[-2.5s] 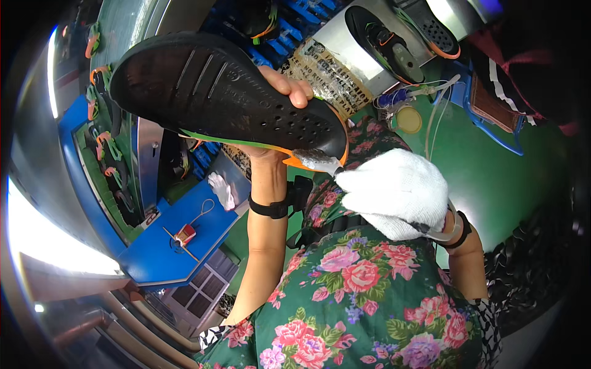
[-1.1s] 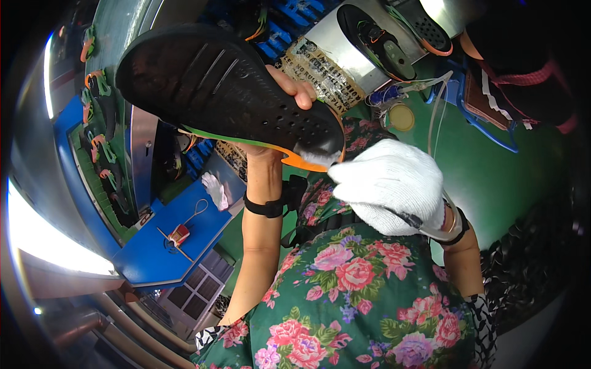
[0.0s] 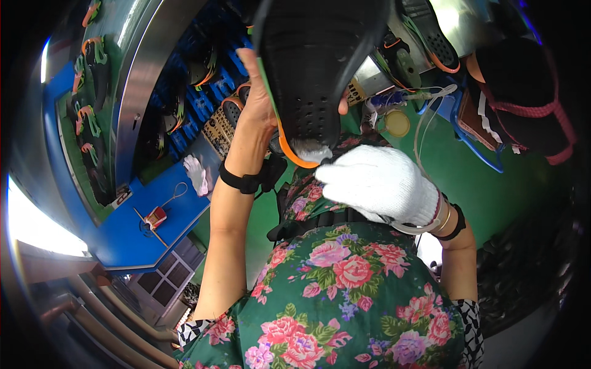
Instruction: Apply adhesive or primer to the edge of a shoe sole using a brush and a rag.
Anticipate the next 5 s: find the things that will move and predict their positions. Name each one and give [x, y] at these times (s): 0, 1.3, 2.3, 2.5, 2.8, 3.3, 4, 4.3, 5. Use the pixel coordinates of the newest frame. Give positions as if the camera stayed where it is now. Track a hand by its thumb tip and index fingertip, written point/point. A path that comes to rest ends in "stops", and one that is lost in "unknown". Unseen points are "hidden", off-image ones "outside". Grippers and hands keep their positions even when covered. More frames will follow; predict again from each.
black shoe sole with orange and green trim: [312, 65] [344, 91] [392, 103] [395, 103] [396, 100] [421, 103] [395, 89] [367, 88] [340, 91]
glue brush with feed tube: [331, 162] [389, 95] [430, 70] [436, 73] [436, 70] [435, 68] [433, 64] [407, 57] [350, 69]
left hand: [207, 62]/[322, 33] [294, 40]/[367, 61] [351, 48]/[413, 88] [355, 47]/[416, 90] [354, 42]/[417, 91] [403, 46]/[420, 59] [332, 37]/[411, 81] [300, 57]/[393, 77] [300, 74]/[333, 60]
right hand: [342, 195]/[332, 187] [408, 105]/[402, 92] [446, 76]/[426, 56] [451, 77]/[432, 56] [455, 76]/[436, 55] [461, 81]/[450, 62] [460, 74]/[441, 51] [432, 64]/[415, 41] [373, 85]/[363, 63]

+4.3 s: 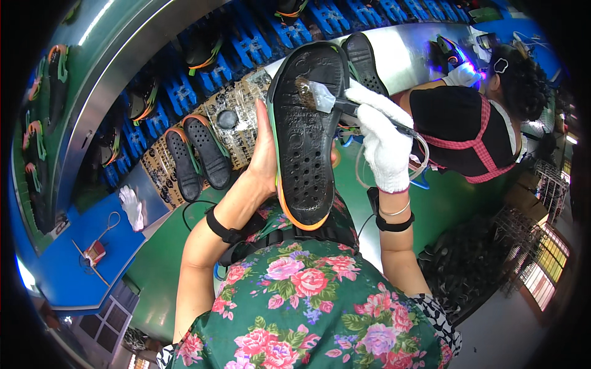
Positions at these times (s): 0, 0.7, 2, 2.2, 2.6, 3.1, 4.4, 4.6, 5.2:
black shoe sole with orange and green trim: [307, 131] [281, 132] [254, 124] [262, 124] [254, 119] [244, 112] [250, 107] [248, 105] [234, 98]
glue brush with feed tube: [345, 106] [301, 118] [282, 116] [271, 121] [261, 132] [283, 129] [299, 142] [291, 144] [276, 176]
left hand: [251, 100]/[330, 121] [248, 115]/[278, 103] [215, 129]/[275, 113] [226, 134]/[273, 121] [234, 124]/[293, 114] [212, 115]/[275, 91] [240, 122]/[279, 88] [206, 133]/[277, 88] [194, 107]/[281, 84]
right hand: [366, 112]/[354, 93] [317, 132]/[312, 114] [299, 155]/[281, 138] [289, 165]/[272, 144] [283, 175]/[268, 155] [301, 167]/[293, 147] [313, 166]/[315, 153] [306, 181]/[301, 164] [297, 195]/[293, 180]

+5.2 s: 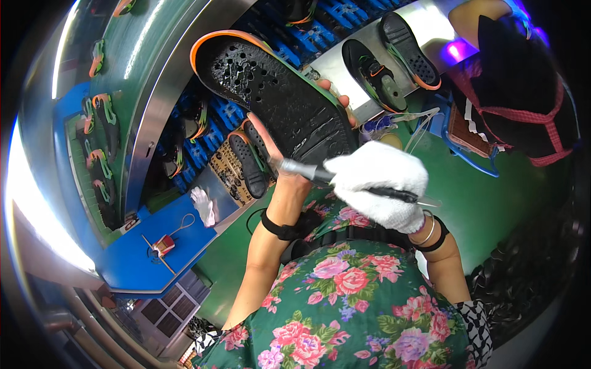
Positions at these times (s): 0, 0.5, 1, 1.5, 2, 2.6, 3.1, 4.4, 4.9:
black shoe sole with orange and green trim: [277, 101] [271, 101] [280, 88] [306, 86] [350, 92] [353, 111] [329, 105] [118, 75] [118, 75]
glue brush with feed tube: [321, 173] [325, 180] [330, 167] [325, 172] [326, 194] [326, 192] [322, 196] [328, 136] [339, 139]
left hand: [242, 115]/[320, 81] [240, 112]/[314, 78] [237, 109]/[320, 75] [244, 97]/[333, 76] [264, 92]/[321, 84] [286, 100]/[320, 105] [271, 105]/[309, 103] [135, 45]/[180, 6] outside
right hand: [344, 191]/[336, 177] [336, 206]/[326, 199] [350, 193]/[343, 181] [342, 198]/[324, 191] [346, 219]/[328, 213] [344, 216]/[327, 212] [339, 204]/[330, 193] [339, 136]/[333, 126] [350, 140]/[344, 131]

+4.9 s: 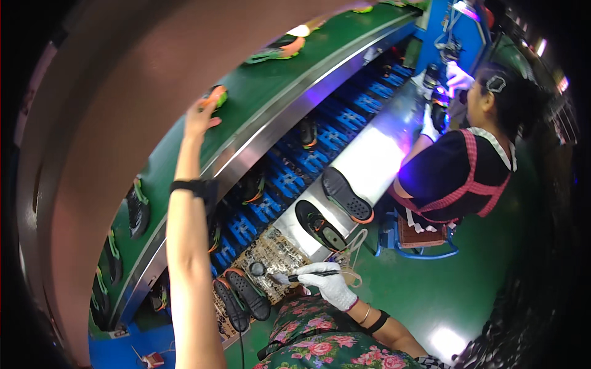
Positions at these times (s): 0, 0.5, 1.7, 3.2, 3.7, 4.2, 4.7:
black shoe sole with orange and green trim: [214, 97] [184, 215] [265, 282] [261, 280] [256, 277] [248, 275] [240, 274]
glue brush with feed tube: [295, 278] [297, 285] [273, 272] [260, 281] [260, 299] [270, 295] [273, 305]
left hand: [215, 99]/[211, 101] [192, 248]/[172, 234] [231, 279]/[274, 261] [238, 286]/[277, 265] [233, 286]/[274, 267] [218, 285]/[274, 275] [217, 286]/[262, 270]
right hand: [303, 277]/[298, 272] [307, 284]/[302, 277] [287, 278]/[283, 271] [278, 302]/[265, 292] [279, 307]/[267, 300] [284, 313]/[271, 307] [289, 316]/[279, 310]

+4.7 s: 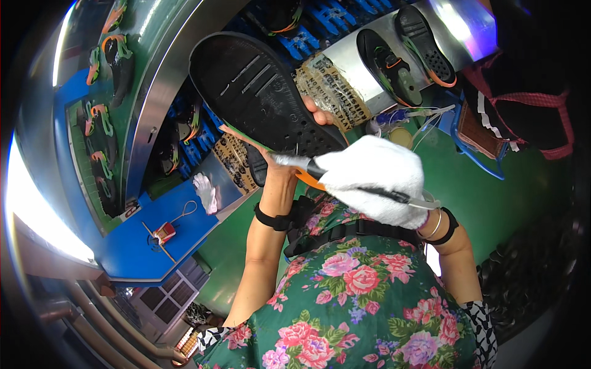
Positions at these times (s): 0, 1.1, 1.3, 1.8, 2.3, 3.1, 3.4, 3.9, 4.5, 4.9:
black shoe sole with orange and green trim: [266, 106] [255, 104] [253, 103] [250, 99] [246, 94] [257, 93] [256, 98] [252, 103] [254, 99] [259, 95]
glue brush with feed tube: [316, 168] [334, 163] [332, 168] [340, 162] [344, 163] [341, 174] [341, 175] [345, 170] [333, 187] [350, 169]
left hand: [227, 130]/[304, 104] [205, 146]/[292, 96] [207, 146]/[295, 96] [201, 151]/[303, 98] [199, 157]/[293, 94] [203, 140]/[299, 81] [207, 140]/[302, 88] [246, 118]/[291, 98] [250, 115]/[298, 97] [248, 112]/[305, 96]
right hand: [337, 191]/[326, 178] [352, 181]/[347, 170] [351, 184]/[344, 173] [357, 181]/[356, 171] [361, 185]/[357, 174] [353, 203]/[344, 199] [351, 208]/[343, 201] [362, 199]/[349, 195] [356, 228]/[335, 217] [365, 201]/[354, 193]

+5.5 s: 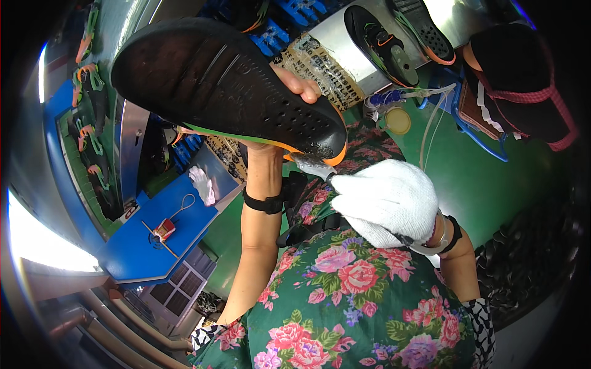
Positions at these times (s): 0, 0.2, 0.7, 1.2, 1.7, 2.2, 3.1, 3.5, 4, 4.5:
black shoe sole with orange and green trim: [235, 92] [243, 86] [253, 82] [274, 75] [306, 79] [326, 81] [341, 92] [342, 102] [321, 96] [305, 94]
glue brush with feed tube: [334, 178] [321, 181] [346, 170] [348, 151] [338, 178] [352, 179] [335, 179] [331, 185] [348, 90] [329, 106]
left hand: [210, 123]/[285, 83] [205, 128]/[296, 81] [201, 117]/[296, 81] [191, 113]/[299, 52] [226, 68]/[331, 57] [262, 47]/[347, 62] [302, 42]/[362, 83] [316, 48]/[359, 86] [292, 75]/[339, 83] [253, 101]/[295, 80]
right hand: [350, 209]/[338, 206] [345, 219]/[326, 214] [362, 200]/[350, 199] [363, 178]/[361, 170] [358, 188]/[350, 177] [370, 188]/[371, 182] [357, 199]/[340, 195] [355, 199]/[338, 195] [368, 103]/[362, 89] [348, 135]/[330, 119]

